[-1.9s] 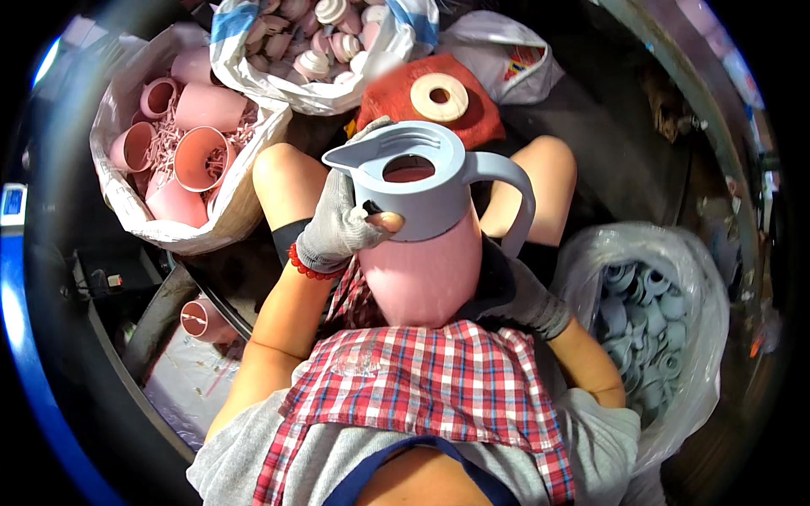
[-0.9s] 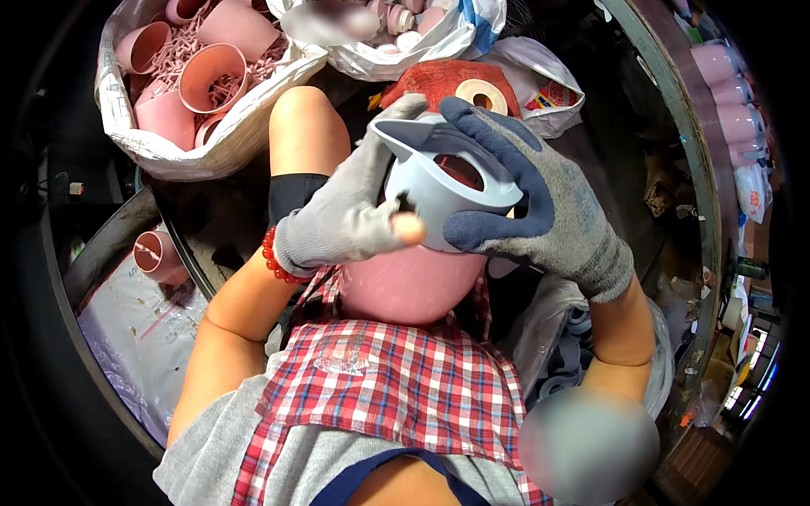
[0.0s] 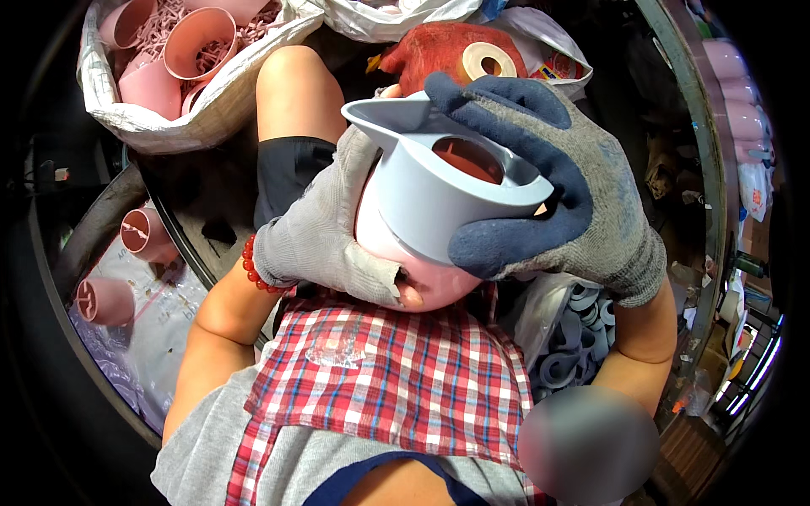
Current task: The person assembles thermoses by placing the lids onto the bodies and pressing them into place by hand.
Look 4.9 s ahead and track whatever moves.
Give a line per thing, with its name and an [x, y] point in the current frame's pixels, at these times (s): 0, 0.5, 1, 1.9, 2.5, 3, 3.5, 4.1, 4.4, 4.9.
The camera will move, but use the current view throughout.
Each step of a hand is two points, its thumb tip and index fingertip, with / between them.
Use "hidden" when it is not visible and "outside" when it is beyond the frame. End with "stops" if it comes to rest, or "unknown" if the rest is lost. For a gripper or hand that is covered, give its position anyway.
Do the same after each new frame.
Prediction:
pink thermos body: [418, 272] [417, 271] [414, 275] [407, 239] [380, 249] [398, 241] [398, 240] [416, 244] [419, 252] [498, 157]
blue-grey thermos lid with handle: [453, 177] [451, 172] [445, 176] [400, 130] [377, 127] [407, 144] [416, 142] [428, 138] [435, 143] [492, 12]
round wooden block with hole: [489, 63] [489, 63] [489, 63] [489, 63] [489, 63] [489, 63] [489, 63] [489, 63] [489, 63] [515, 51]
left hand: [413, 310]/[412, 113] [407, 302]/[417, 118] [405, 300]/[423, 139] [364, 166]/[385, 110] [260, 167]/[329, 109] [335, 241]/[339, 144] [354, 227]/[353, 139] [415, 158]/[423, 89] [431, 189]/[421, 81] [516, 113]/outside
right hand: [474, 272]/[460, 100] [475, 261]/[460, 120] [468, 248]/[464, 146] [589, 168]/[579, 129] [496, 196]/[497, 113] [428, 170]/[429, 93] [426, 166]/[446, 102] [455, 170]/[465, 101] [539, 124]/[506, 86] [486, 99]/[510, 59]

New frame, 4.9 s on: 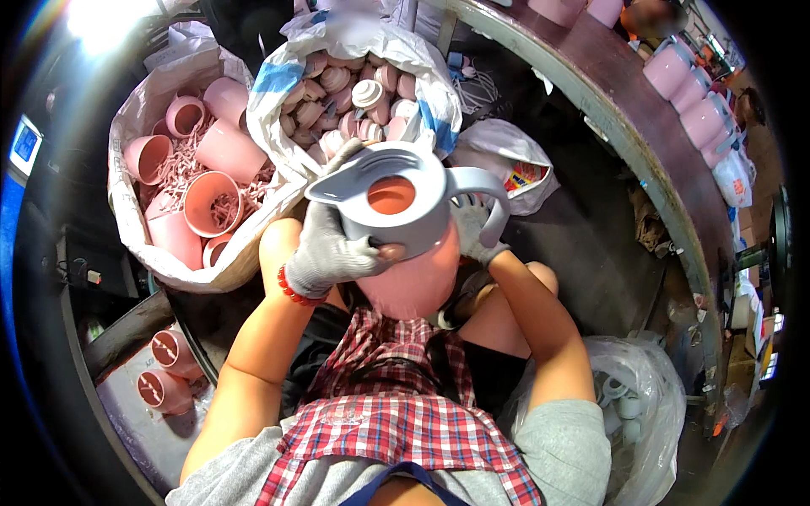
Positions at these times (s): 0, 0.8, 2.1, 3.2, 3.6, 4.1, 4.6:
pink thermos body: [411, 278] [432, 220] [385, 368] [391, 405] [386, 408] [388, 409] [390, 397]
blue-grey thermos lid with handle: [392, 199] [450, 188] [394, 289] [404, 347] [407, 355] [394, 354] [373, 333]
round wooden block with hole: [437, 189] [463, 157] [447, 206] stops
left hand: [405, 257]/[363, 150] [445, 244]/[419, 152] [399, 348]/[393, 255] [389, 426]/[387, 304] [390, 434]/[386, 308] [389, 432]/[390, 308] [367, 400]/[364, 308]
right hand: [436, 226]/[447, 189] [453, 183]/[468, 119] [433, 294]/[424, 207] [421, 400]/[392, 295] [426, 412]/[401, 305] [408, 399]/[386, 303] [379, 360]/[365, 309]

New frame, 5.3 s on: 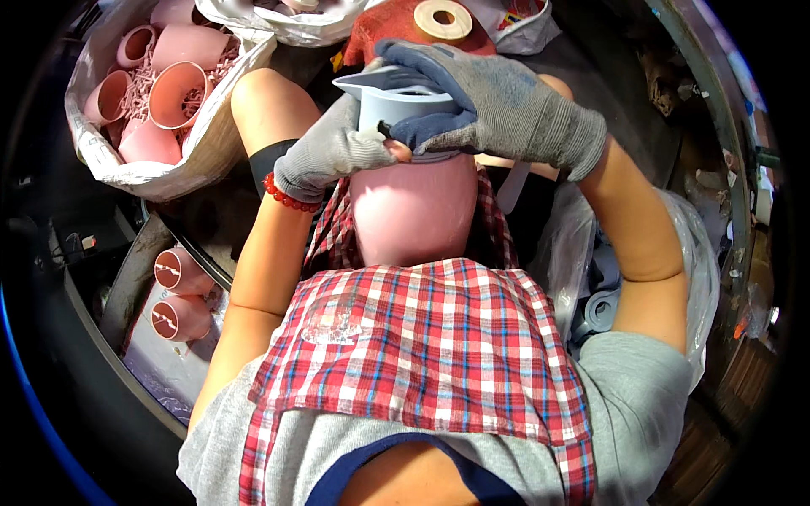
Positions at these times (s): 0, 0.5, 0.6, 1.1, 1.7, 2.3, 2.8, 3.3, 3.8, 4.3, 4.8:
pink thermos body: [413, 211] [457, 168] [443, 158] [429, 175] outside [422, 12] [325, 28] [192, 189] hidden hidden hidden
blue-grey thermos lid with handle: [402, 111] [422, 50] [392, 49] [349, 83] hidden outside outside [120, 112] hidden hidden hidden
round wooden block with hole: [443, 20] [443, 20] [439, 16] [464, 18] [600, 23] outside outside [450, 25] [453, 12] stops
pink thermos body: [181, 271] [181, 271] [181, 271] [181, 271] [181, 271] [181, 271] [181, 271] [181, 271] [181, 271] [126, 237] [420, 142]
left hand: [408, 151]/[410, 77] [367, 147]/[362, 60] [357, 150]/[352, 68] [271, 164]/[310, 111] [453, 16]/outside [471, 66]/outside [353, 58]/outside [253, 148]/[239, 62] [170, 288]/[166, 281] [113, 252]/[112, 246] [400, 208]/[357, 193]
right hand: [412, 147]/[391, 53] [438, 25]/outside [424, 40]/outside [450, 31]/outside [607, 9]/outside outside outside outside unknown

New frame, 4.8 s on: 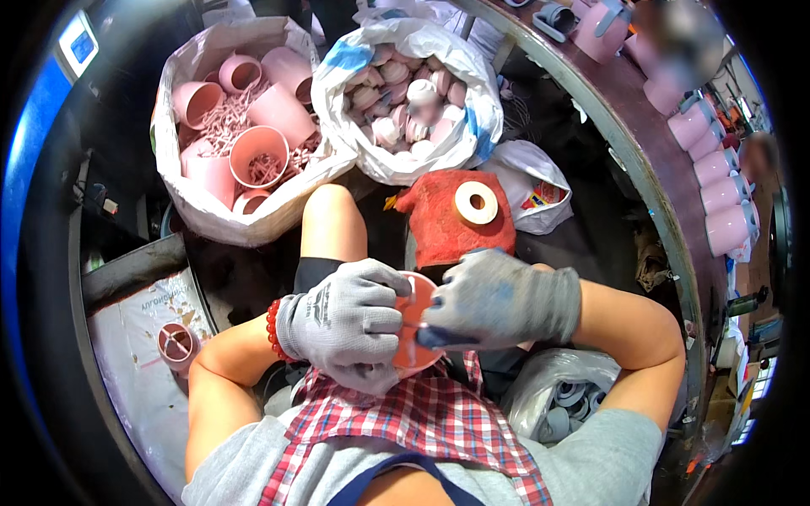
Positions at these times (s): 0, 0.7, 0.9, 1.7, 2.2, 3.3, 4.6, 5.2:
pink thermos body: [411, 323] [393, 314] [387, 313] [460, 304] [459, 307] [442, 341] [443, 352] [464, 347]
blue-grey thermos lid with handle: hidden hidden hidden hidden [659, 369] [482, 280] [476, 295] [508, 297]
left hand: [387, 361]/[369, 346] [358, 237]/[370, 197] [367, 237]/[381, 197] [418, 315]/[443, 238] [419, 331]/[453, 240] [419, 367]/[434, 266] [414, 367]/[447, 282] [455, 298]/[455, 239]
right hand: [448, 334]/[456, 313] [512, 196]/[537, 163] [568, 333]/[588, 317] [524, 461]/[568, 458] [629, 411]/[646, 387] [482, 337]/[499, 231] [479, 341]/[494, 247] [466, 303]/[479, 241]

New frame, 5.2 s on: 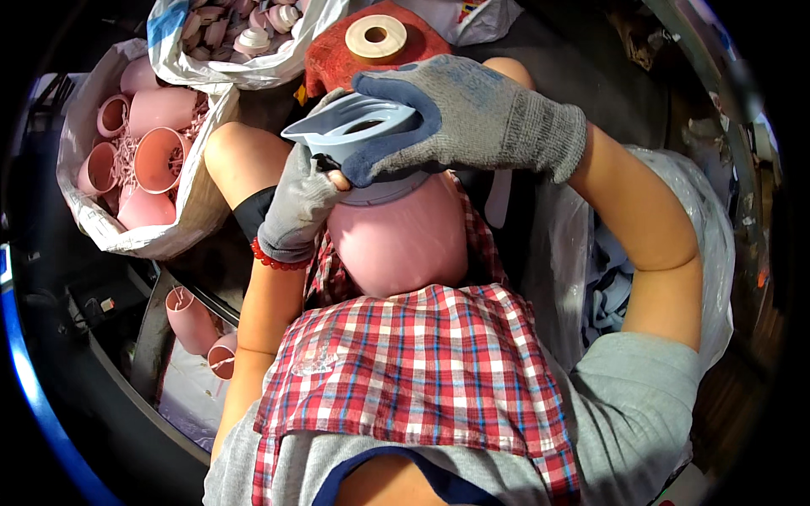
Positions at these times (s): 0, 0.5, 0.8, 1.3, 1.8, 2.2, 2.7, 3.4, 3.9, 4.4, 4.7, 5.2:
round wooden block with hole: [376, 38] [376, 38] [381, 49] hidden outside outside [393, 28] stops
pink thermos body: [399, 240] [370, 220] [239, 84] [319, 67] [282, 76] [175, 272] outside hidden hidden hidden hidden hidden
blue-grey thermos lid with handle: [367, 145] [304, 111] [136, 27] outside [314, 6] [110, 206] hidden hidden hidden hidden hidden hidden
pink thermos body: [190, 320] [190, 320] [190, 320] [190, 320] [190, 320] [190, 320] [169, 327] [131, 340] [239, 292] [231, 265] [309, 223] [428, 228]
left hand: [350, 177]/[344, 98] [354, 200]/[317, 96] [268, 108]/[207, 47] [375, 41]/outside [354, 91]/[286, 28] [222, 220]/[184, 152] [144, 267]/[133, 259] [129, 353]/[127, 352] [242, 327]/[218, 302] [205, 299]/[196, 311] [257, 249]/[250, 257] [290, 220]/[371, 67]
right hand: [381, 172]/[362, 83] [381, 43]/[377, 13] [368, 71]/[359, 26] unknown

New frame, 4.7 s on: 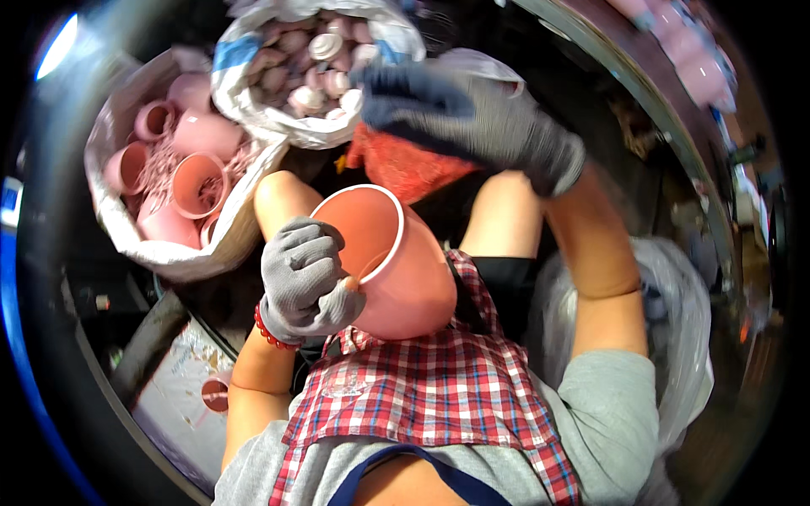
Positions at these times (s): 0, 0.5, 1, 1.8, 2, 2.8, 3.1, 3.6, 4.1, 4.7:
pink thermos body: [386, 263] [429, 278] [382, 260] [388, 266] [397, 257] [423, 299] [430, 304] [430, 308] [424, 302] [393, 205]
blue-grey thermos lid with handle: hidden hidden hidden [597, 367] [598, 368] [429, 217] [427, 221] [436, 233] [418, 224] [341, 139]
left hand: [354, 272]/[330, 281] [372, 259]/[418, 166] [356, 224]/[350, 182] [361, 231]/[342, 190] [354, 240]/[359, 189] [399, 300]/[402, 201] [400, 303]/[409, 211] [402, 309]/[418, 221] [424, 276]/[407, 171] [364, 177]/[309, 111]
right hand: [382, 123]/[366, 93] [483, 225]/[454, 214] [595, 346]/[609, 345] [612, 373]/[614, 373] [621, 362]/[630, 360] [471, 265]/[429, 177] [466, 273]/[438, 194] [473, 284]/[454, 215] [457, 201]/[426, 170] [400, 148]/[402, 108]

